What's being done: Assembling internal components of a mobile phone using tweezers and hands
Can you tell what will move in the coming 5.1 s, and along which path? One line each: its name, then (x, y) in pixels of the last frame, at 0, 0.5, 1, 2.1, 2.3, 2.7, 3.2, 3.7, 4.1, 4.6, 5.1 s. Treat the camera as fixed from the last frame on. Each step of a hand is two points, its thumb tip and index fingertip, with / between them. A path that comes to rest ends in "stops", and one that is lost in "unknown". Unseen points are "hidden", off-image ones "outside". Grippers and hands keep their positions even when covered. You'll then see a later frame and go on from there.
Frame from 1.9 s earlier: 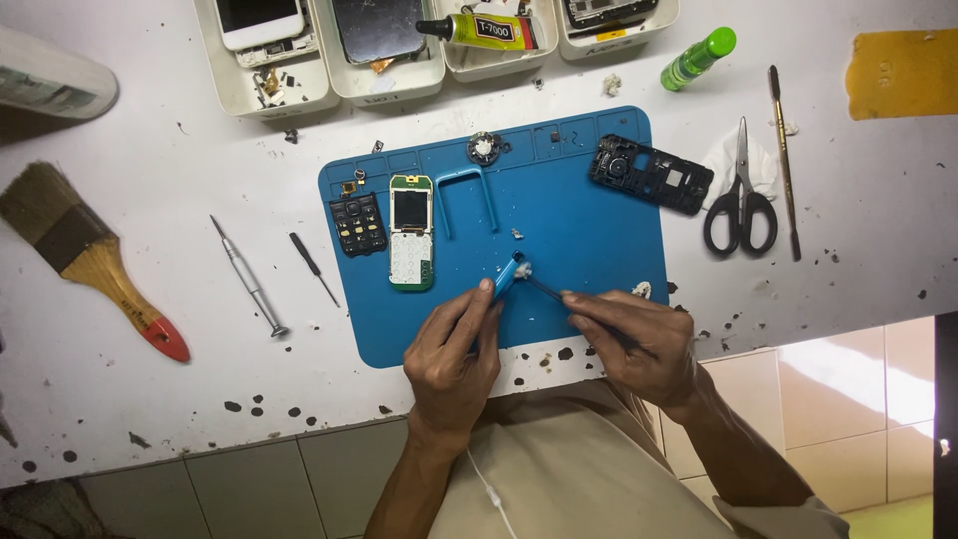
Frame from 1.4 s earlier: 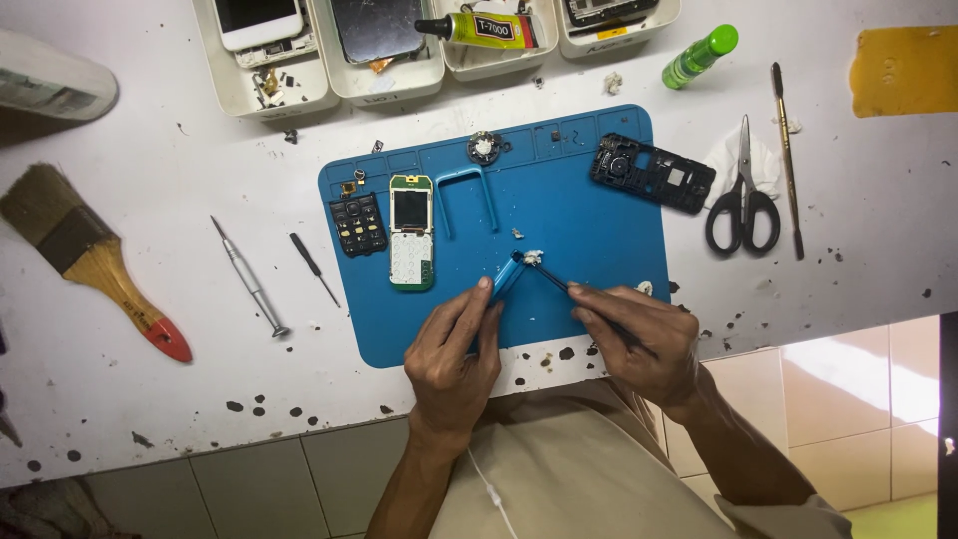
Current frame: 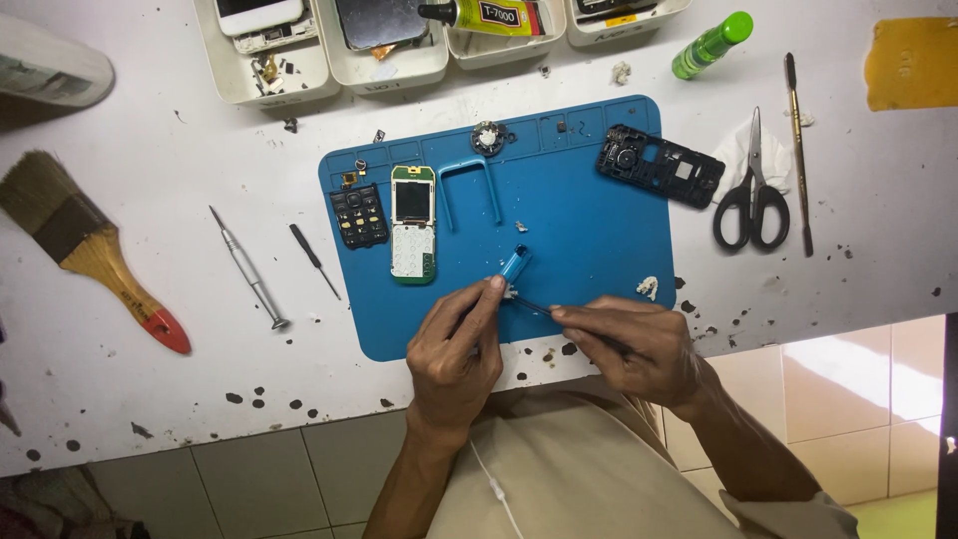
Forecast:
blue phone front housing: (507, 275) (507, 275) (508, 274) (505, 272) (501, 278) (493, 275) (490, 264) (490, 265) (488, 274) (485, 281) (496, 281)
black tweezers: (572, 320) (571, 319) (589, 319) (581, 316) (574, 320) (631, 310) (634, 303) (635, 304) (638, 302) (633, 309) (595, 306)
small white tissue wad: (510, 292) (510, 290) (520, 292) (508, 288) (504, 292) (549, 270) (555, 261) (556, 263) (559, 259) (544, 287) (515, 290)
left hand: (485, 302)/(503, 277) (487, 303)/(506, 279) (486, 303)/(505, 281) (491, 308)/(502, 276) (480, 307)/(479, 284) (480, 299)/(464, 270) (484, 305)/(499, 280) (495, 302)/(496, 293) (514, 308)/(493, 297) (480, 309)/(495, 252) (505, 314)/(504, 266)
right hand: (571, 325)/(552, 318) (567, 320)/(548, 313) (587, 317)/(569, 311) (566, 312)/(546, 308) (559, 335)/(549, 311) (616, 309)/(614, 293) (619, 305)/(618, 289) (621, 306)/(619, 288) (629, 304)/(618, 291) (620, 308)/(606, 297) (580, 299)/(572, 294)

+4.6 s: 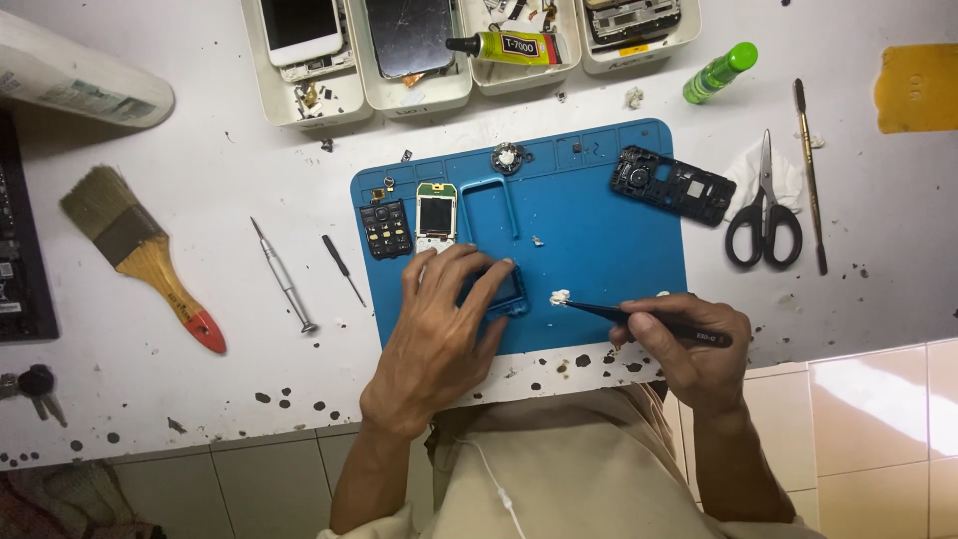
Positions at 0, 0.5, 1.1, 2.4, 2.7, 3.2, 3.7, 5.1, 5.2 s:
blue phone front housing: (503, 290) (514, 290) (516, 292) (526, 297) stops
black tweezers: (647, 320) (609, 316) (599, 337) (620, 321) (622, 321) (620, 315) (619, 314) (620, 306) (623, 303)
small white tissue wad: (560, 298) (532, 300) (537, 299) (543, 301) (544, 302) (545, 292) (545, 290) (541, 303) (542, 299)
left hand: (498, 317)/(513, 263) (522, 322)/(522, 276) (521, 317)/(518, 270) (527, 321)/(544, 263) stops
right hand: (634, 319)/(620, 308) (595, 310)/(587, 305) (591, 337)/(577, 330) (610, 322)/(599, 312) (608, 321)/(596, 313) (610, 316)/(599, 308) (612, 315)/(598, 307) (596, 306)/(592, 298) (604, 301)/(597, 295)

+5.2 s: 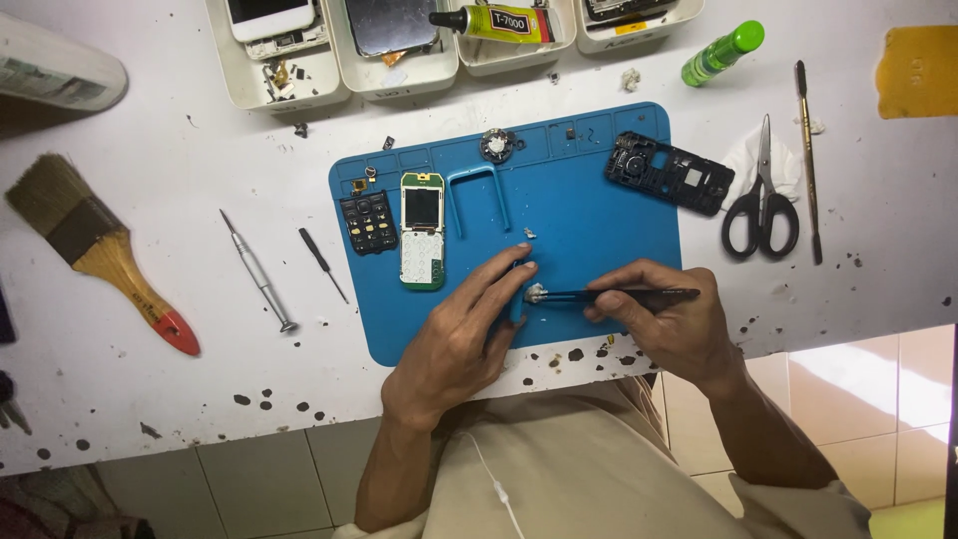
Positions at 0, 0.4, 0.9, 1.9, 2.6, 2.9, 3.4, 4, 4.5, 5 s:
right hand: (599, 295)/(591, 288) (578, 318)/(569, 300) (574, 299)/(568, 300) (579, 299)/(570, 302) (577, 302)/(568, 303) (576, 302)/(567, 301) (585, 300)/(573, 302) stops

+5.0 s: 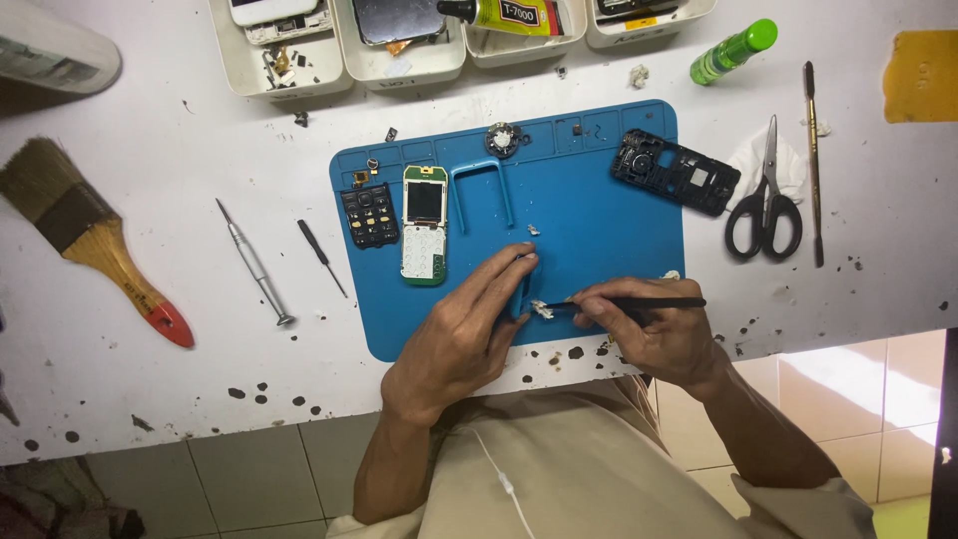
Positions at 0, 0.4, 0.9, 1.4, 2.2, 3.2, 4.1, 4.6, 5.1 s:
black tweezers: (624, 304) (631, 292) (618, 290) (632, 286) (608, 309) (612, 305) (608, 318) (611, 306) (607, 315)
small white tissue wad: (542, 308) (546, 287) (536, 289) (541, 283) hidden (526, 288) (529, 300) (535, 286) (530, 303)
left hand: (522, 314)/(537, 256) (522, 315)/(540, 256) (513, 319)/(544, 261) (509, 320)/(531, 258) (513, 311)/(540, 273) (510, 318)/(532, 283) (517, 314)/(528, 258) stops
right hand: (588, 300)/(578, 303) (594, 289)/(582, 285) (577, 292)/(569, 289) (595, 292)/(588, 281) (586, 312)/(566, 312) (592, 318)/(574, 305) (582, 325)/(569, 310) (588, 316)/(575, 299) (583, 328)/(570, 309)

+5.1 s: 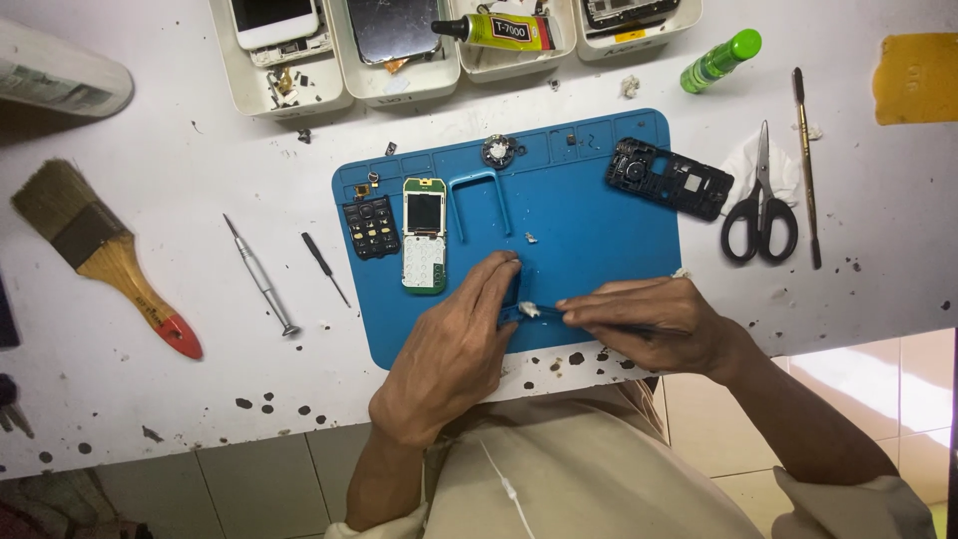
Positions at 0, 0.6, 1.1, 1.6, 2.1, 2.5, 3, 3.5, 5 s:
blue phone front housing: (512, 295) (513, 294) (512, 300) (500, 223) (499, 236) (504, 237) (510, 283) (502, 289) (503, 290)
black tweezers: (605, 320) (604, 315) (614, 317) (685, 188) (655, 220) (669, 215) (678, 271) (589, 320) (581, 336)
small white tissue wad: (528, 310) (531, 302) (536, 315) (546, 203) (537, 227) (549, 229) (571, 267) (521, 276) (516, 302)
left hand: (516, 322)/(519, 265) (511, 325)/(523, 260) (516, 327)/(527, 260) (515, 262)/(500, 165) (512, 270)/(498, 182) (518, 275)/(504, 185) (512, 324)/(529, 241) (507, 322)/(510, 250) (511, 317)/(511, 247)
right hand: (582, 334)/(568, 315) (591, 319)/(567, 318) (592, 319)/(569, 319) (642, 190)/(622, 186) (624, 220)/(612, 218) (639, 217)/(625, 217) (643, 291)/(627, 260) (574, 319)/(549, 309) (575, 335)/(549, 334)

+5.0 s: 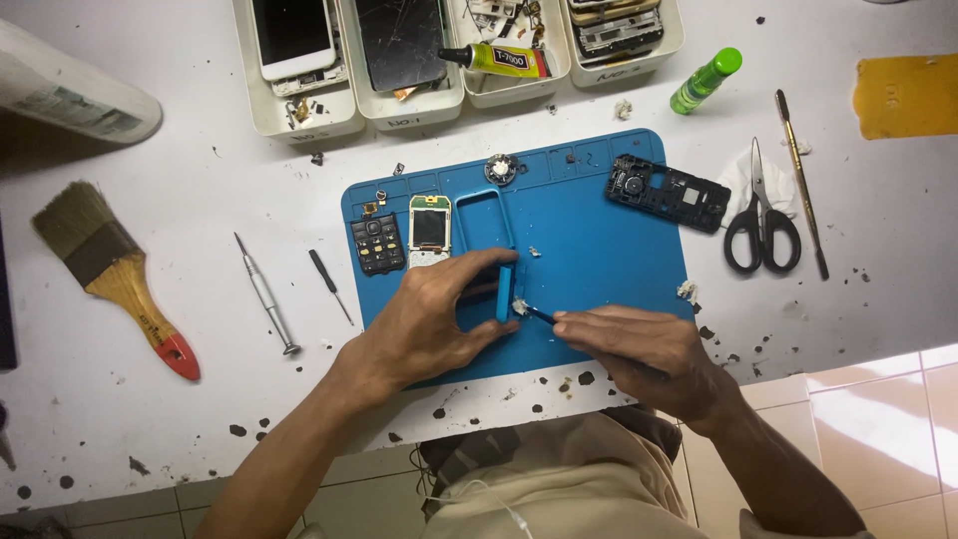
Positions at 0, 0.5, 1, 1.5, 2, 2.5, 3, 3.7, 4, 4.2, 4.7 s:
blue phone front housing: (506, 292) (505, 292) (504, 291) (504, 290) (504, 293) (503, 291) (504, 292) (514, 297) (520, 301) (530, 313) (526, 314)
black tweezers: (587, 338) (587, 336) (591, 329) (595, 334) (594, 325) (598, 336) (592, 323) (660, 314) (662, 313) (640, 329) (588, 366)
small white tissue wad: (519, 307) (520, 307) (521, 301) (525, 302) (527, 293) (527, 302) (524, 293) (566, 286) (566, 290) (554, 303) (519, 323)
left hand: (514, 320)/(513, 248) (514, 320)/(513, 249) (513, 321)/(511, 249) (513, 320)/(511, 248) (513, 320)/(511, 250) (512, 322)/(510, 249) (512, 320)/(510, 250) (522, 328)/(523, 289) (526, 335)/(512, 296) (532, 348)/(534, 280) (531, 347)/(525, 262)
right hand: (580, 339)/(554, 338) (579, 336)/(555, 332) (582, 327)/(561, 323) (580, 334)/(559, 328) (583, 323)/(562, 319) (581, 328)/(559, 327) (583, 322)/(564, 317) (631, 312)/(621, 298) (633, 312)/(622, 297) (616, 326)/(605, 316) (585, 366)/(553, 359)

